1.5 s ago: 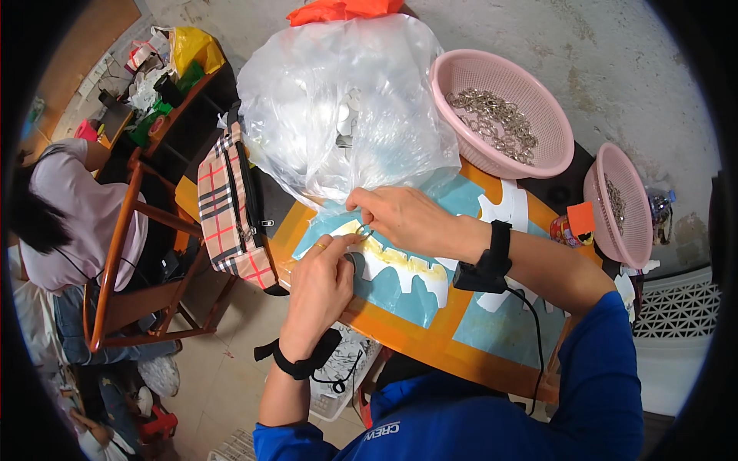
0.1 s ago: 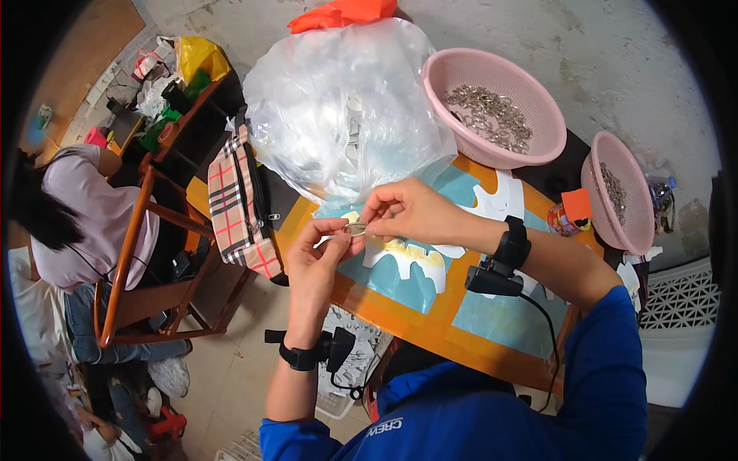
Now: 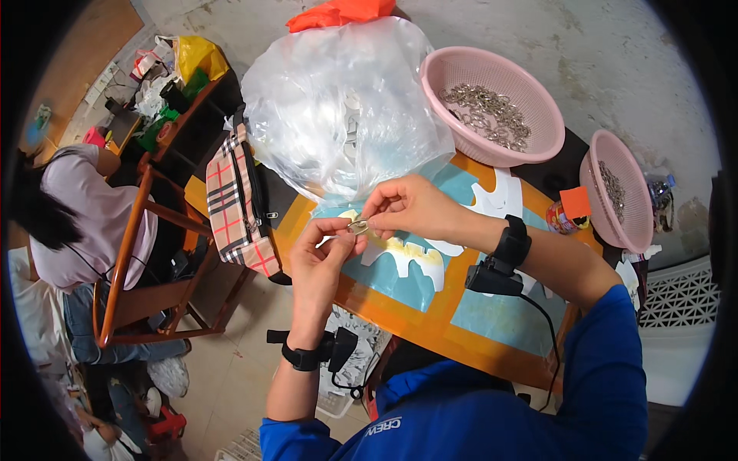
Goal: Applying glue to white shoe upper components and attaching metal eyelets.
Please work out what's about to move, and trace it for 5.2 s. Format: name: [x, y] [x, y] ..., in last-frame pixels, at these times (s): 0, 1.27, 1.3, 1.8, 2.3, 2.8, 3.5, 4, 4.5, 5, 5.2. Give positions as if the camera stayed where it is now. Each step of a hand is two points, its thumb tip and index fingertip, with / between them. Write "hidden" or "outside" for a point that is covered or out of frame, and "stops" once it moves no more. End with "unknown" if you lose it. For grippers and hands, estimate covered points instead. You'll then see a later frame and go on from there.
oval metal eyelet: [357, 227] [380, 234] stops
oval metal eyelet: hidden hidden hidden hidden hidden hidden hidden hidden hidden [476, 260] [418, 255]
left hand: [350, 233]/[348, 222] [372, 271]/[381, 252] [372, 271]/[382, 253] [374, 268]/[382, 251] [378, 267]/[376, 246] [371, 253]/[368, 234] [496, 140]/[501, 118] [483, 142]/[481, 129] [487, 111]/[486, 109] [473, 261]/[460, 255] [393, 286]/[387, 279]
right hand: [370, 226]/[367, 221] [388, 222]/[389, 221] [389, 222]/[389, 221] [385, 224]/[374, 211] [397, 226]/[378, 206] [418, 219]/[410, 209] [599, 200]/[593, 195] [640, 272]/[640, 266] [648, 293]/[647, 291] [483, 251]/[482, 243] [422, 248]/[418, 241]

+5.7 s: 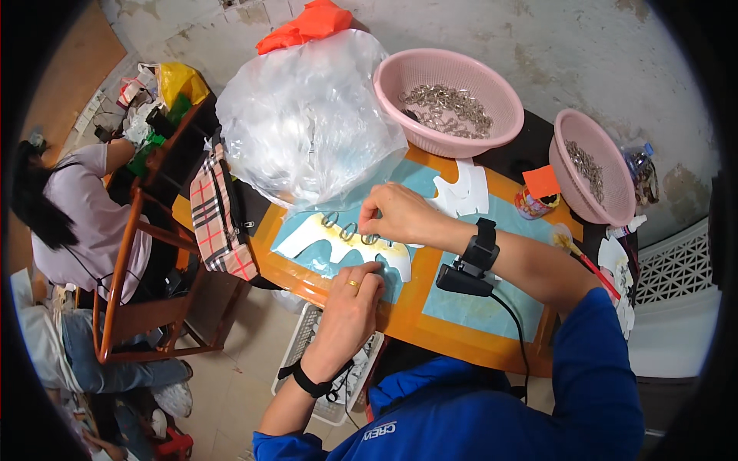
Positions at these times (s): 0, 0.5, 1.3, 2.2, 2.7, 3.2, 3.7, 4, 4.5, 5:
oval metal eyelet: hidden hidden hidden hidden hidden hidden [374, 272] [380, 265] [386, 250] [394, 243]
white shoe upper piece: [447, 199] [447, 199] [447, 199] [447, 199] [447, 199] [447, 199] [447, 197] [471, 186] [462, 192] [462, 192]
left hand: [378, 293]/[378, 286] [367, 292]/[375, 272] [370, 292]/[377, 274] [366, 291]/[374, 267] [372, 273]/[373, 264] [367, 253]/[362, 249] [371, 271]/[372, 261] [372, 264]/[374, 250] [376, 256]/[375, 244] [408, 290]/[404, 275]
right hand: [367, 231]/[370, 229] [370, 235]/[376, 232] [368, 235]/[374, 229] [375, 232]/[374, 224] [377, 228]/[372, 217] [384, 220]/[379, 213] [417, 225]/[409, 214] [415, 205]/[408, 204] [392, 247]/[392, 250] [395, 233]/[399, 232]

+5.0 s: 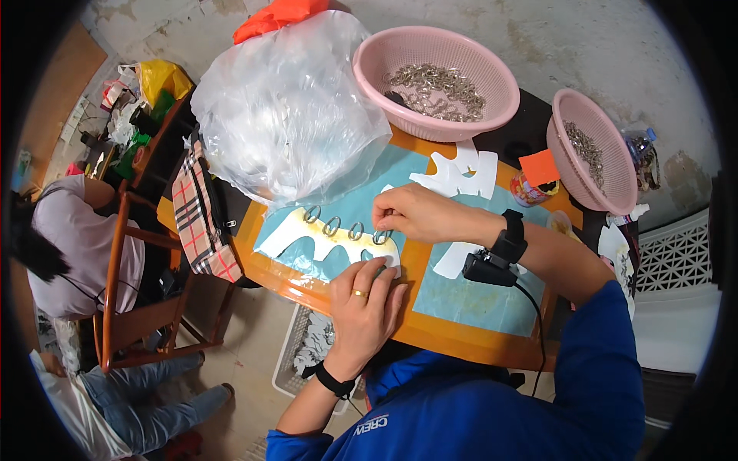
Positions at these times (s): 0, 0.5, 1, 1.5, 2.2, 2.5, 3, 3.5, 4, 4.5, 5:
right hand: [382, 226]/[386, 224] [378, 230]/[382, 229] [377, 228]/[383, 227] [377, 231]/[375, 227] [376, 220]/[368, 213] [368, 223]/[360, 216] [381, 229]/[366, 218] [381, 229]/[365, 220] [382, 225]/[365, 215] [385, 226]/[359, 214] [391, 219]/[362, 207]

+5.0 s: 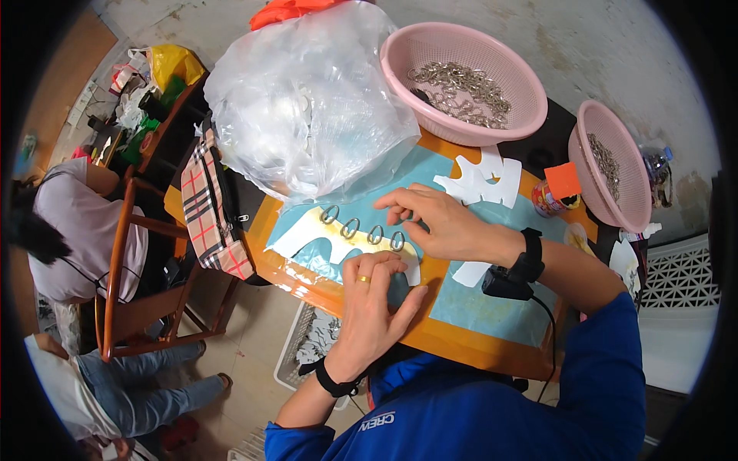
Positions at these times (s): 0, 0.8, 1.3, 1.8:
left hand: [416, 289]/[402, 268] [363, 268]/[349, 248] [348, 245]/[337, 233] [322, 244]/[321, 227]
right hand: [412, 222]/[384, 208] [387, 224]/[351, 207] [374, 213]/[353, 198] [359, 217]/[335, 204]

